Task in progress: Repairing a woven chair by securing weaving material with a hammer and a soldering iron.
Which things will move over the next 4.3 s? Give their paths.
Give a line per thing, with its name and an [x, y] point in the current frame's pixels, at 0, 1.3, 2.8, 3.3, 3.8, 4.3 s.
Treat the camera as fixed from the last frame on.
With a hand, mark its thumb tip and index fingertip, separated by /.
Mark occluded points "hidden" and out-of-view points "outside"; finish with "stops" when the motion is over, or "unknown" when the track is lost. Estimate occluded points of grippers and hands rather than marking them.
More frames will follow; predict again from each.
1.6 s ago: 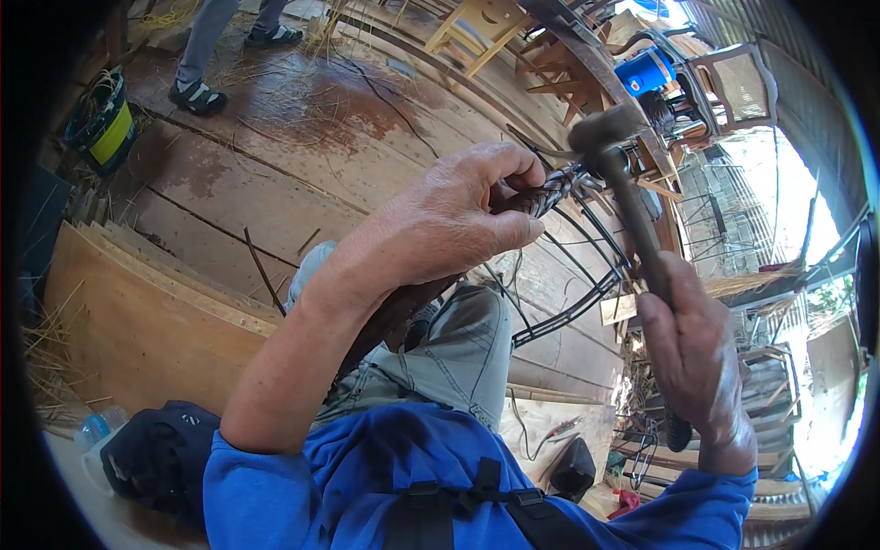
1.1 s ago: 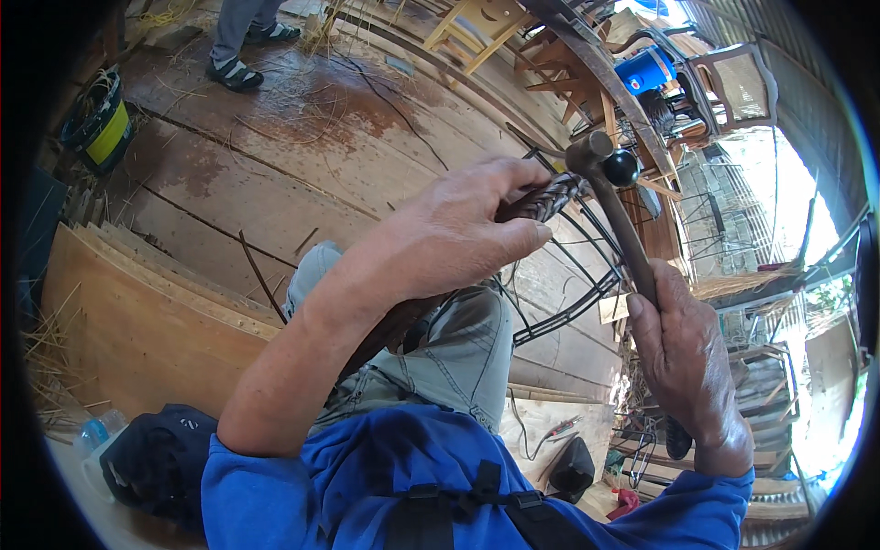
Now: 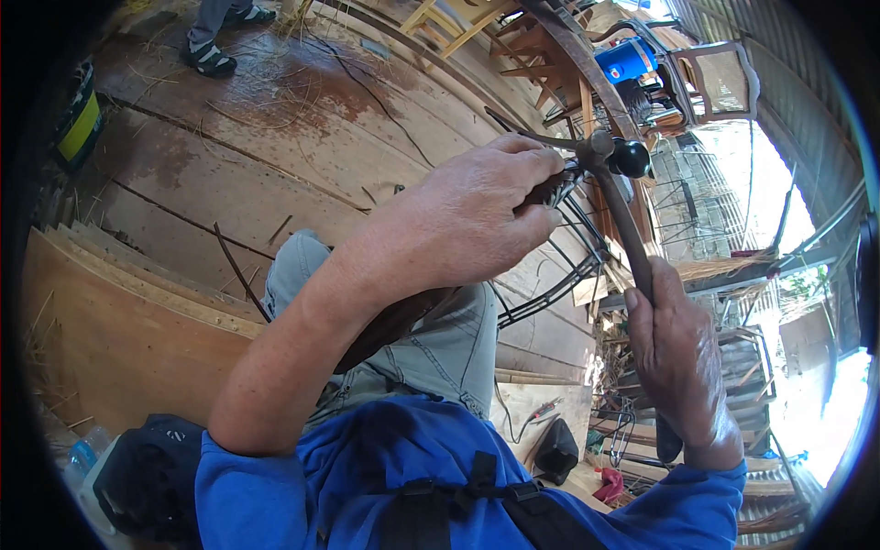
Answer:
metal chair with brown woven backrest: [406, 313] [497, 240] [547, 221] [522, 233] [471, 221] [458, 213]
hammer with wrapped handle: [637, 261] [524, 291] [499, 234] [533, 225] [454, 276] [450, 259]
left hand: [551, 215]/[550, 165] [536, 128]/[508, 99] [524, 196]/[534, 126] [522, 191]/[533, 119] [509, 213]/[499, 125] [494, 189]/[523, 134]
right hand: [636, 300]/[649, 273] [521, 299]/[509, 294] [495, 243]/[494, 220] [525, 214]/[510, 221] [441, 269]/[439, 282] [437, 256]/[430, 261]

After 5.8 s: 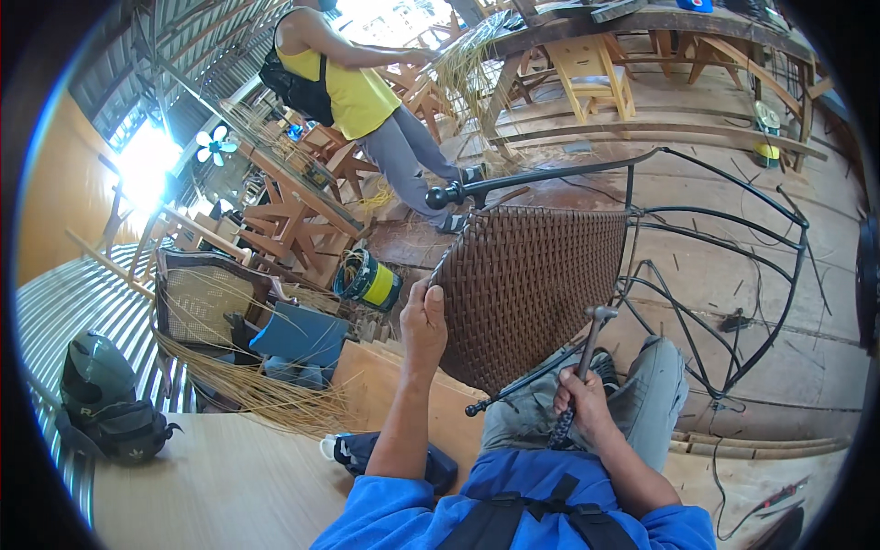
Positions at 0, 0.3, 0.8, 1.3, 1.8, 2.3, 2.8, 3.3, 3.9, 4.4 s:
metal chair with brown woven backrest: [536, 282] [534, 282] [533, 287] [529, 280] [543, 269] [540, 298] [547, 328] [562, 355] [593, 366] [588, 270]
hammer with wrapped handle: [583, 364] [603, 358] [610, 358] [613, 359] [574, 382] [628, 386] [673, 419] [699, 420] [773, 373] [775, 252]
left hand: [437, 287]/[437, 281] [434, 293]/[433, 286] [486, 237]/[465, 214] [439, 185]/[450, 186] [494, 119]/[516, 106] [415, 175]/[427, 165] [355, 264]/[391, 257] [377, 309]/[392, 313] [401, 331]/[416, 335] [386, 227]/[400, 237]
right hand: [563, 375]/[566, 382] [582, 365]/[583, 374] [592, 360]/[590, 370] [591, 362]/[592, 374] [549, 396]/[547, 400] [605, 386]/[606, 377] [653, 413]/[656, 390] [674, 413]/[669, 410] [759, 357]/[746, 365] [759, 235]/[746, 237]

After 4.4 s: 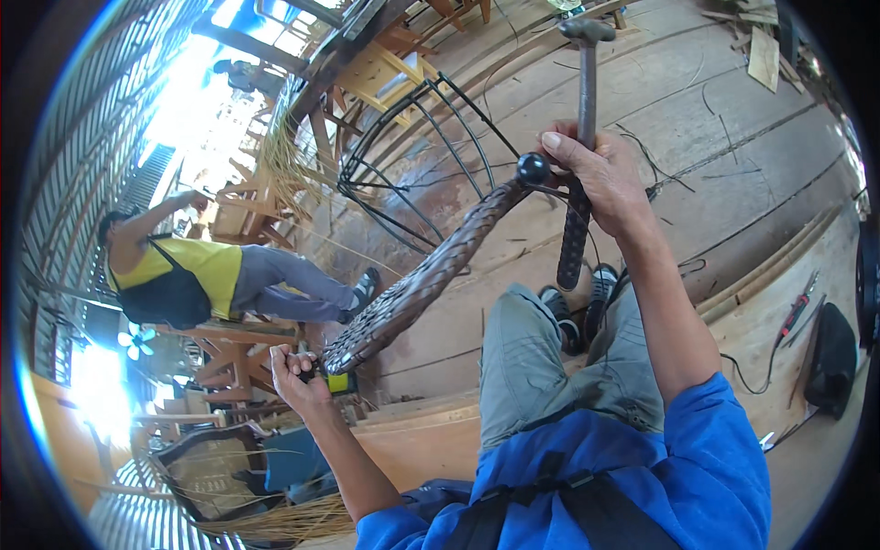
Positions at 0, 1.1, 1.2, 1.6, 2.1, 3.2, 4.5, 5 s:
metal chair with brown woven backrest: [419, 289] [342, 178] [343, 186] [340, 188] [350, 181] [368, 158] [386, 162] [381, 141]
hammer with wrapped handle: [586, 137] [597, 327] [608, 327] [607, 331] [592, 333] [596, 335] [362, 236] [344, 241]
left hand: [270, 350]/[285, 351] [232, 233]/[254, 219] [242, 224]/[262, 205] [283, 263]/[304, 234] [300, 218]/[317, 217] [291, 215]/[302, 223] [302, 215]/[317, 220] [303, 214]/[315, 222]
right hand: [551, 139]/[546, 148] [590, 301]/[590, 317] [604, 300]/[601, 316] [606, 309]/[605, 316] [595, 323]/[600, 328] [590, 321]/[594, 328] [384, 232]/[391, 210] [364, 232]/[372, 215]

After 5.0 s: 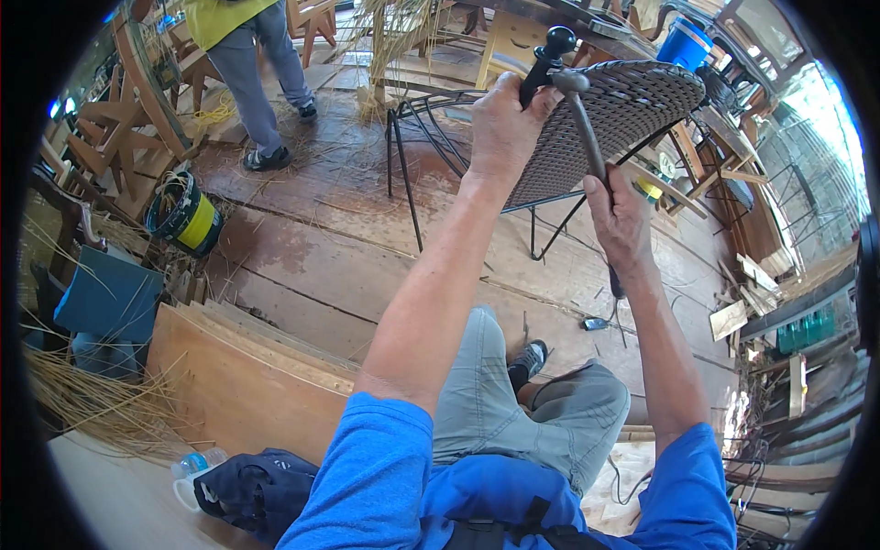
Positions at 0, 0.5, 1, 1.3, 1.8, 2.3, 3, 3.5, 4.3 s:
metal chair with brown woven backrest: [598, 126] [591, 128] [545, 105] [549, 108] [508, 120] stops
hammer with wrapped handle: [601, 176] [634, 229] [591, 473] [562, 484] [551, 512] hidden hidden hidden hidden
black power strip: [595, 323] [595, 323] [595, 323] [595, 323] [595, 323] [595, 323] [613, 327] [610, 333] [604, 336]
black soldering iron plug with cord: hidden hidden [598, 398] [598, 398] [597, 391] [575, 406] [614, 348] [610, 342] [594, 344]
left hand: [564, 92]/[529, 99] [559, 90]/[526, 99] [508, 47]/[488, 62] [506, 62]/[490, 84] [524, 216]/[500, 192] [583, 340]/[581, 325] [606, 323]/[606, 330] [604, 330]/[601, 333] [592, 331]/[585, 339]
right hand: [588, 181]/[594, 176] [624, 236]/[618, 241] [586, 479]/[586, 483] [553, 493]/[553, 497] [599, 397]/[596, 398] [578, 413]/[576, 413] [614, 355]/[614, 356] [611, 349]/[610, 352] [594, 351]/[590, 354]

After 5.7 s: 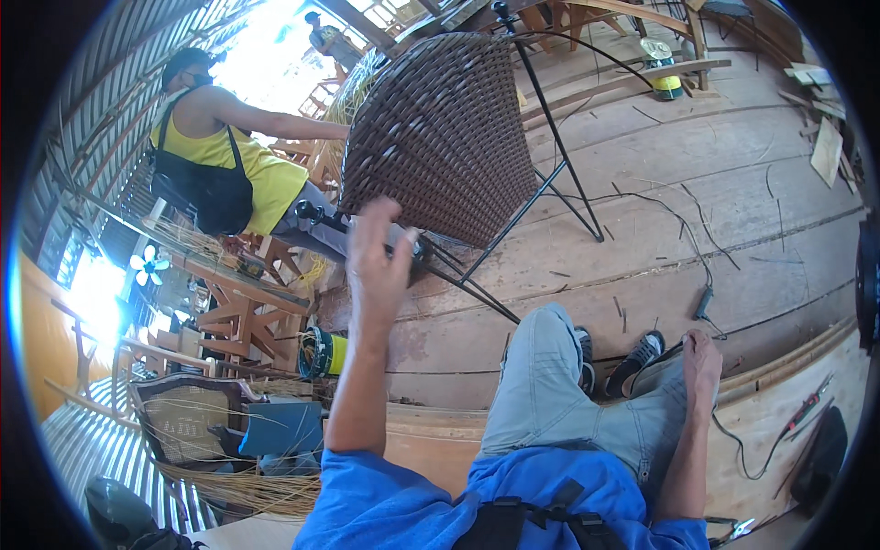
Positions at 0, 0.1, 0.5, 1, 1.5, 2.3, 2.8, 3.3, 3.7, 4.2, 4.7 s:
metal chair with brown woven backrest: [443, 140] [443, 140] [443, 140] [431, 144] [441, 150] [435, 158] [443, 155] [416, 171] [439, 153] [454, 147] [455, 143]
left hand: [407, 231]/[392, 204] [367, 188]/[340, 161] [346, 180]/[328, 154] [368, 184]/[327, 187] [262, 208]/[273, 203] [347, 201]/[367, 219] [377, 201]/[379, 212] [342, 184]/[302, 166] [370, 139]/[356, 133] [361, 120]/[347, 125] [291, 148]/[300, 168]
right hand: [689, 338]/[692, 336] [692, 337]/[694, 335] [695, 335]/[696, 331] [696, 336]/[696, 334] [702, 329]/[702, 326] [705, 331]/[705, 330] [707, 328]/[708, 325] [703, 330]/[703, 327] stops

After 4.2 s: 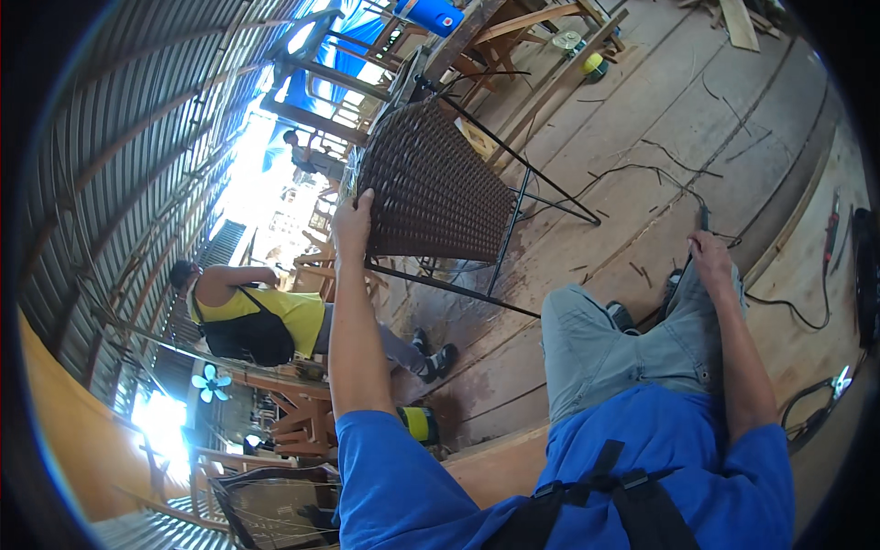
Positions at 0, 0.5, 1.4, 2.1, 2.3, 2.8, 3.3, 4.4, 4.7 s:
metal chair with brown woven backrest: [433, 186] [436, 186] [426, 198] [657, 231] [680, 221] [684, 210] [699, 225] [690, 225] [692, 221]
left hand: [365, 190]/[357, 199] [322, 227]/[332, 243] [349, 243]/[362, 240] [692, 393]/[690, 380] [728, 381]/[730, 367] [708, 353]/[713, 320] [648, 311]/[645, 309] [697, 336]/[684, 334] [694, 336]/[679, 339]
right hand: [694, 240]/[694, 238] [692, 239]/[692, 236] [687, 229]/[687, 221] [746, 220]/[732, 202] [772, 202]/[748, 196] [774, 181]/[762, 183] [744, 149]/[766, 140] [778, 228]/[774, 230] [721, 311]/[725, 307]

